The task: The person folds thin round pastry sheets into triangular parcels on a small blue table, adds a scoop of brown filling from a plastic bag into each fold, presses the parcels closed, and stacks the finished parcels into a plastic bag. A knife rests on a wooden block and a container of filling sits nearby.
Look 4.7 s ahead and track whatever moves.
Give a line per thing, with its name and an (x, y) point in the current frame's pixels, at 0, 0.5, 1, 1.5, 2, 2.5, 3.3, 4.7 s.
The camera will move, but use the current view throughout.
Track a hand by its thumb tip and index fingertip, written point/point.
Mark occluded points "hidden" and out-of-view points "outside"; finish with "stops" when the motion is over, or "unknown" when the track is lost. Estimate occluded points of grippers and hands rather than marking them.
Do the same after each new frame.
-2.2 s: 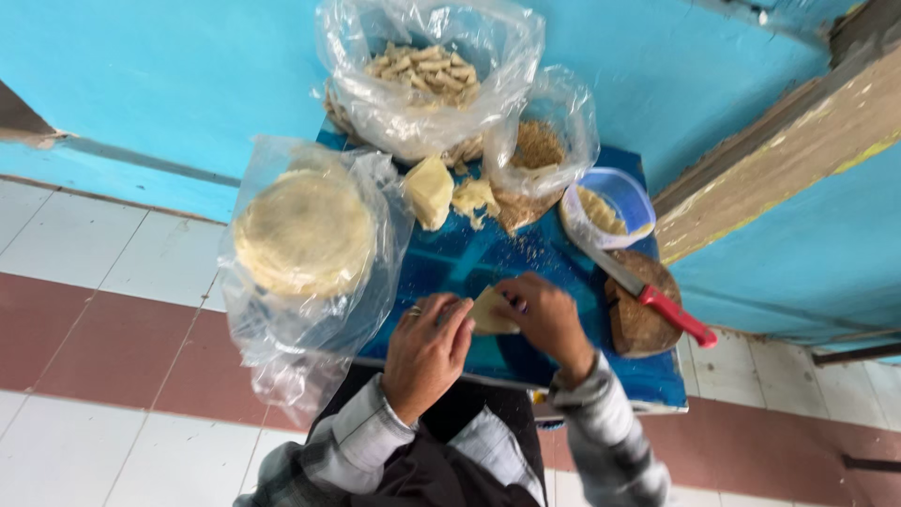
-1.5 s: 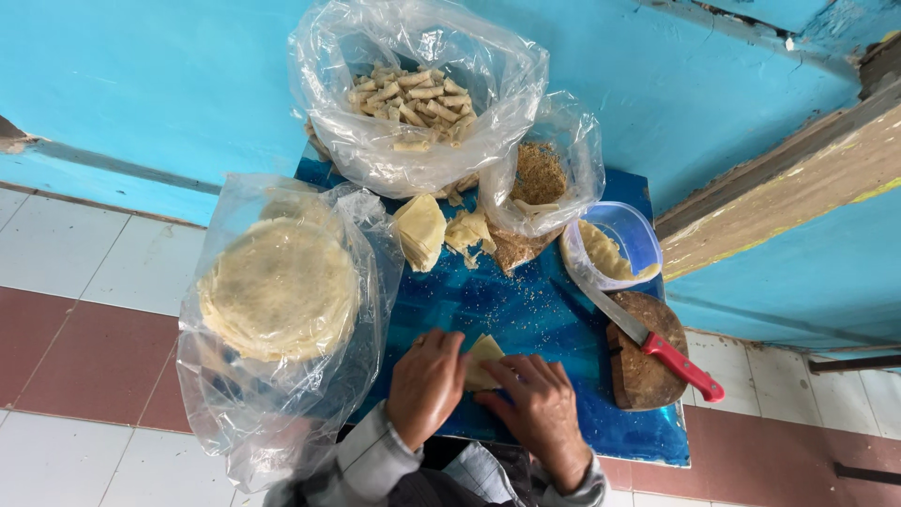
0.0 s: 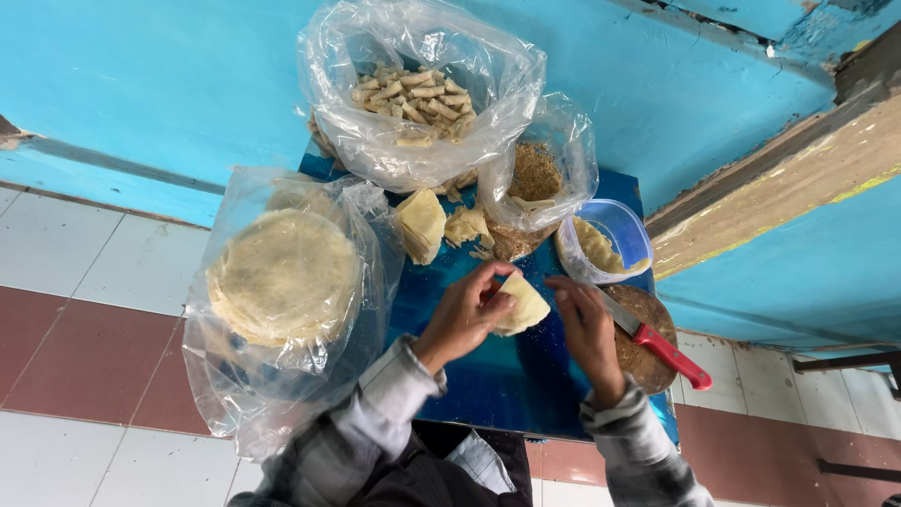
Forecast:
pastry wrapper wedge: (520, 304) (472, 297) (488, 311) (477, 305) stops
pastry wrapper wedge: hidden hidden hidden hidden hidden (494, 307) (476, 337) (481, 350)
left hand: (514, 300)/(515, 276) (462, 308)/(464, 268) (482, 315)/(481, 256) (460, 328)/(464, 308) (457, 353)/(465, 329) (458, 347)/(465, 322) (447, 335)/(455, 309) (459, 350)/(462, 343)
right hand: (543, 305)/(537, 282) (508, 337)/(507, 309) (510, 321)/(511, 305) (485, 318)/(488, 308) (486, 318)/(486, 311) (511, 301)/(509, 294) (493, 369)/(484, 352) (528, 332)/(523, 316)

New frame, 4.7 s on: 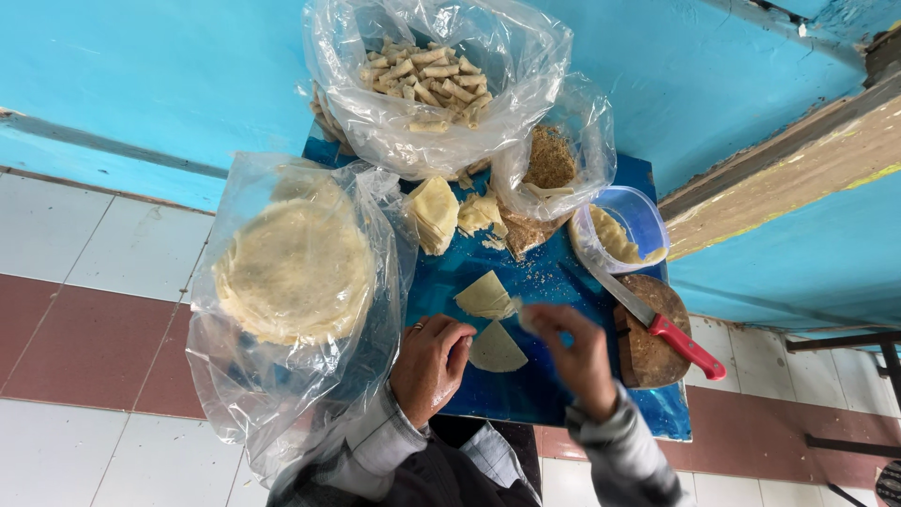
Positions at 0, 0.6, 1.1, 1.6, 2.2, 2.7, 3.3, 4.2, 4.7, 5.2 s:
pastry wrapper wedge: (484, 297) (484, 297) (480, 291) (485, 294) (487, 331) (466, 299) (458, 300) (491, 391) (497, 393) (498, 388)
pastry wrapper wedge: hidden hidden hidden (488, 298) (529, 318) (497, 372) (492, 376) hidden hidden hidden
pastry wrapper wedge: (525, 315) (496, 358) stops
left hand: (468, 340)/(471, 333) (475, 363)/(475, 358) (471, 352)/(473, 345) (467, 312)/(462, 287) (480, 322)/(478, 311) (455, 305)/(451, 301) (459, 310)/(446, 287) (483, 399)/(482, 369) (482, 384)/(472, 373) (485, 370)/(475, 339)
right hand: (536, 320)/(531, 304) (486, 401)/(491, 378) (484, 300)/(488, 296) (491, 294)/(494, 287) (557, 312)/(550, 308) (499, 400)/(498, 385) (486, 410)/(488, 388) (501, 390)/(508, 373) (511, 363)/(517, 344) (492, 363)/(500, 322)

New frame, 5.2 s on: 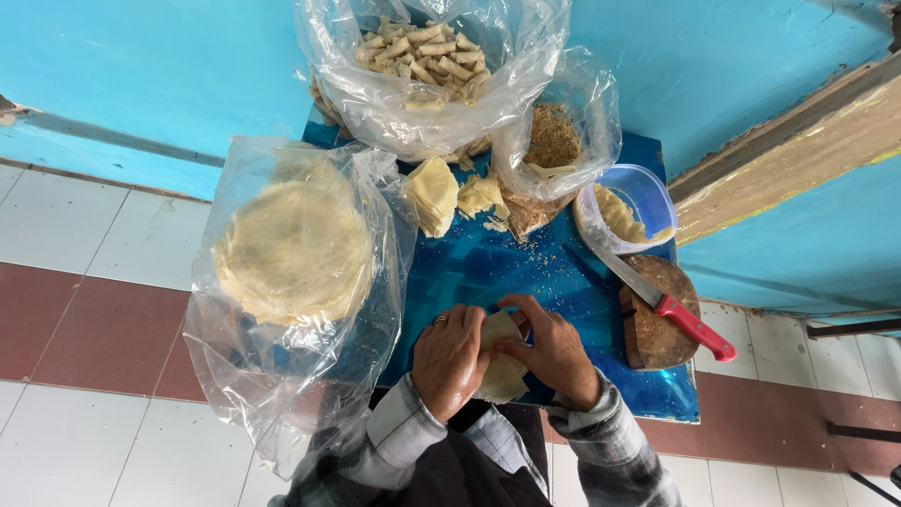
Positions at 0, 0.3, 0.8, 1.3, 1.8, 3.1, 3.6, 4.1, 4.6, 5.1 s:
pastry wrapper wedge: (503, 372) (503, 372) (502, 310) stops
pastry wrapper wedge: (500, 328) (504, 337) (495, 268) (485, 264) stops
left hand: (490, 355)/(479, 324) (491, 350)/(479, 336) (481, 285)/(471, 263) (481, 306)/(473, 299) (486, 305)/(486, 291) (492, 340)/(493, 324) stops
right hand: (497, 348)/(505, 307) (498, 348)/(501, 330) (488, 279)/(486, 244) (498, 269)/(500, 251) (590, 240)/(613, 234) (537, 301)/(496, 276) (534, 256)/(488, 235) (566, 275)/(544, 265) (559, 155)/(568, 163) (540, 162)/(533, 162)

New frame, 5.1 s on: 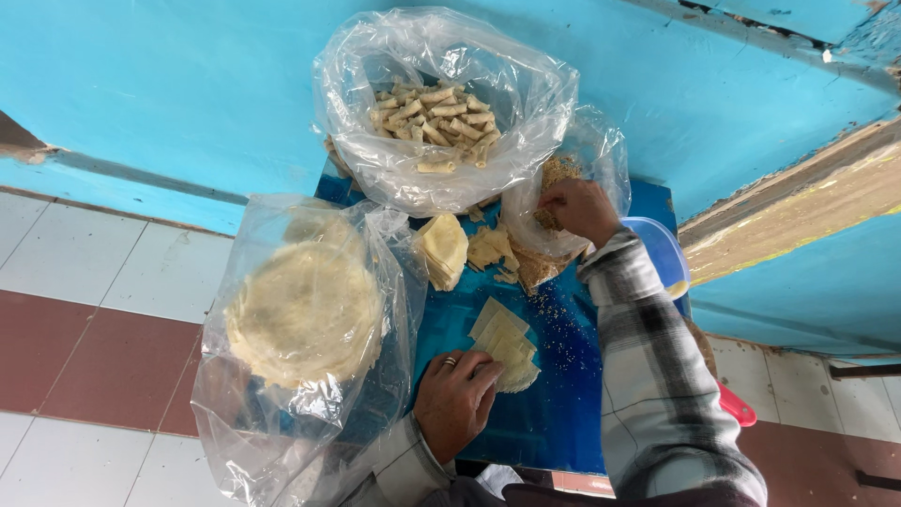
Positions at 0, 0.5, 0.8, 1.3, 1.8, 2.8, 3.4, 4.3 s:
small white plastic spoon: (546, 214) (567, 224) (524, 334) (511, 355) (524, 337) (555, 176) stops
pastry wrapper wedge: (514, 368) (514, 368) (514, 368) (514, 368) (514, 368) (507, 364) (503, 367) (500, 355)
left hand: (495, 388)/(499, 367) (474, 369)/(479, 352) (485, 369)/(482, 343) (494, 374)/(488, 341) (480, 388)/(467, 374) (494, 379)/(486, 371) (492, 366)/(489, 360) (497, 362)/(490, 357)
right hand: (549, 203)/(542, 202) (593, 237)/(584, 230) (551, 343)/(541, 334) (549, 376)/(532, 360) (570, 350)/(556, 343) (517, 372)/(526, 357) (509, 381)/(507, 361) (501, 355)/(501, 344)

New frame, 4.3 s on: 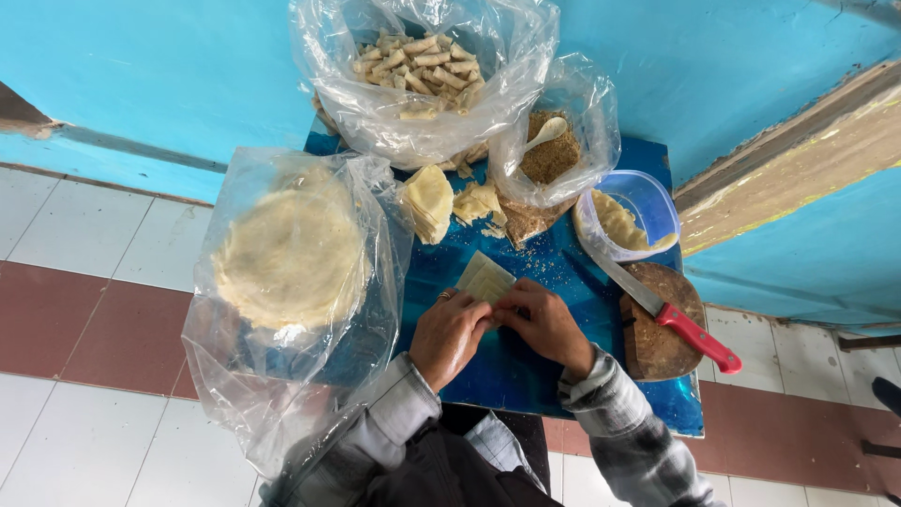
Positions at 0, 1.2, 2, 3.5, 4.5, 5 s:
small white plastic spoon: (546, 134) (546, 134) (546, 134) (553, 133) (550, 162) (562, 177)
pastry wrapper wedge: (491, 313) (494, 296) (498, 283) hidden hidden hidden
left hand: (491, 323)/(484, 318) (483, 303)/(486, 289) (486, 276)/(483, 297) (486, 318)/(475, 309) stops
right hand: (496, 317)/(495, 307) (500, 305)/(500, 291) (505, 296)/(502, 275) (556, 145)/(550, 143) (565, 137)/(568, 133) (600, 150)/(596, 148)

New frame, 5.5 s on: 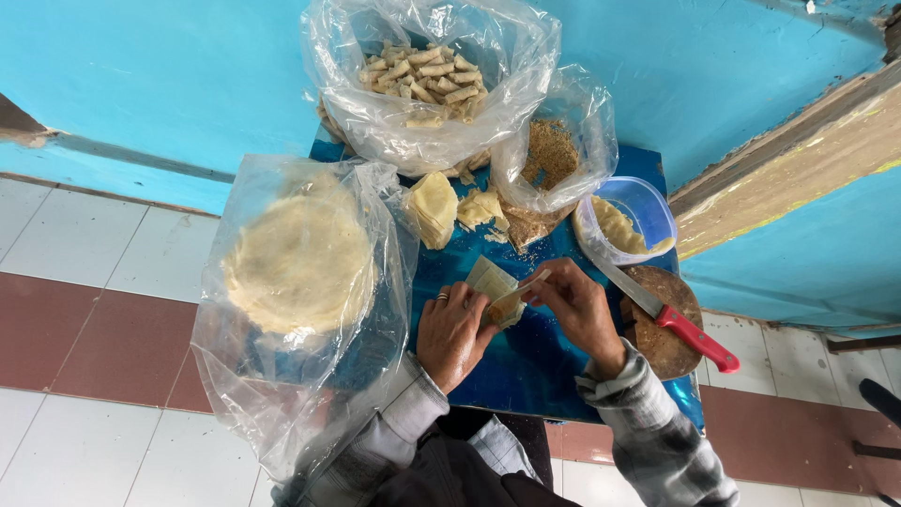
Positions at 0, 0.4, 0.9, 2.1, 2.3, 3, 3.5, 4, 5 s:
small white plastic spoon: (508, 300) (511, 308) (573, 219) (538, 148) stops
left hand: (498, 332)/(484, 304) (498, 327)/(480, 308) (473, 336)/(461, 325) (490, 340)/(493, 327) (488, 328)/(490, 318) (488, 311)/(485, 306) (486, 307)/(479, 305) (485, 304)/(482, 300) (485, 281)/(479, 282)
right hand: (539, 284)/(536, 273) (532, 312)/(530, 299) (612, 232)/(611, 225) (511, 343)/(507, 316) (507, 333)/(504, 314) (499, 324)/(499, 314) (499, 324)/(502, 308) (496, 317)/(500, 302) (499, 299)/(500, 277)

